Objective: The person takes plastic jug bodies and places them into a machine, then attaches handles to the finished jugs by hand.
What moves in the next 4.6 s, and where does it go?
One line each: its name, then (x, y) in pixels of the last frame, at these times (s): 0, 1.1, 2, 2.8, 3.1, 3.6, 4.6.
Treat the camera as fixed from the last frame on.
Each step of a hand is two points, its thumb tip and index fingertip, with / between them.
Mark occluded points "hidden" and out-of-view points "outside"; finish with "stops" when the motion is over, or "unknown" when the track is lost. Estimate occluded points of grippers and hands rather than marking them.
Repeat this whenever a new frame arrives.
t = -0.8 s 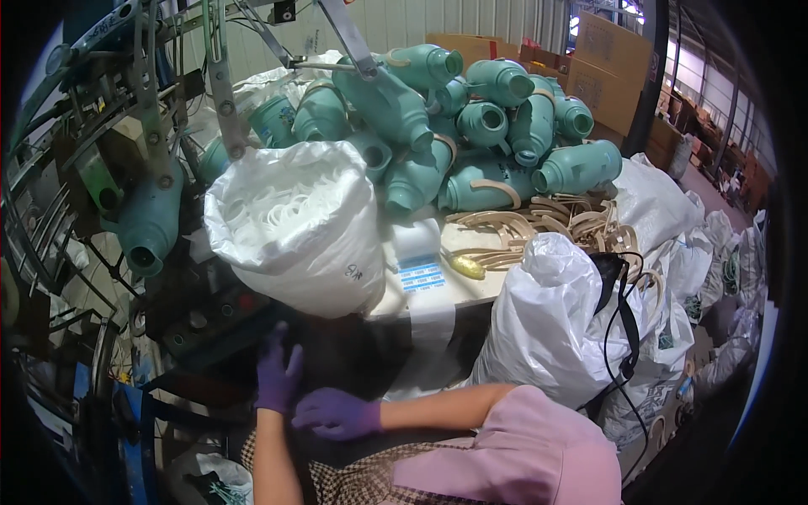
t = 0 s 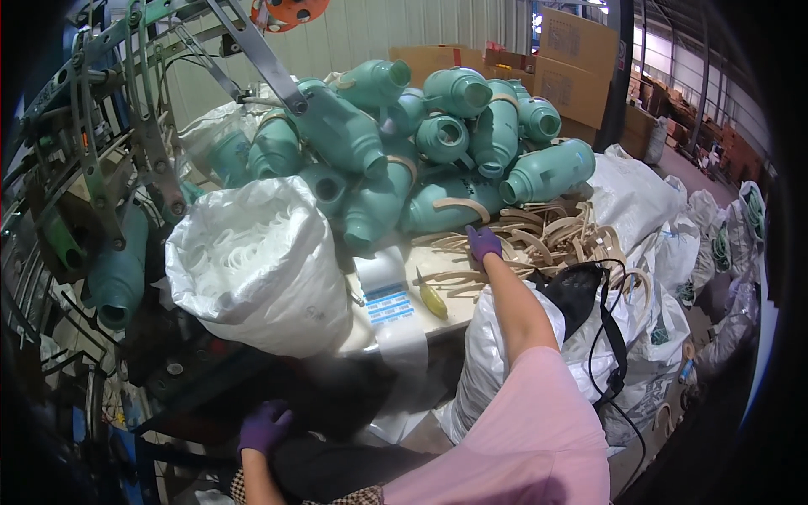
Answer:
teal plastic jug body: (119, 268) (119, 268) (149, 478) (254, 491) (250, 485) (239, 487) (629, 147)
beige curved jug handle: hidden (235, 467) (336, 257) (145, 409) (150, 399) (324, 308) (631, 113)
left hand: (290, 414)/(283, 404) (230, 503)/(230, 479) unknown
right hand: (469, 226)/(475, 236) (274, 466)/(267, 459) (347, 351)/(342, 319) (187, 403)/(186, 407) (213, 399)/(195, 390) (192, 412)/(180, 415) (651, 212)/(637, 203)

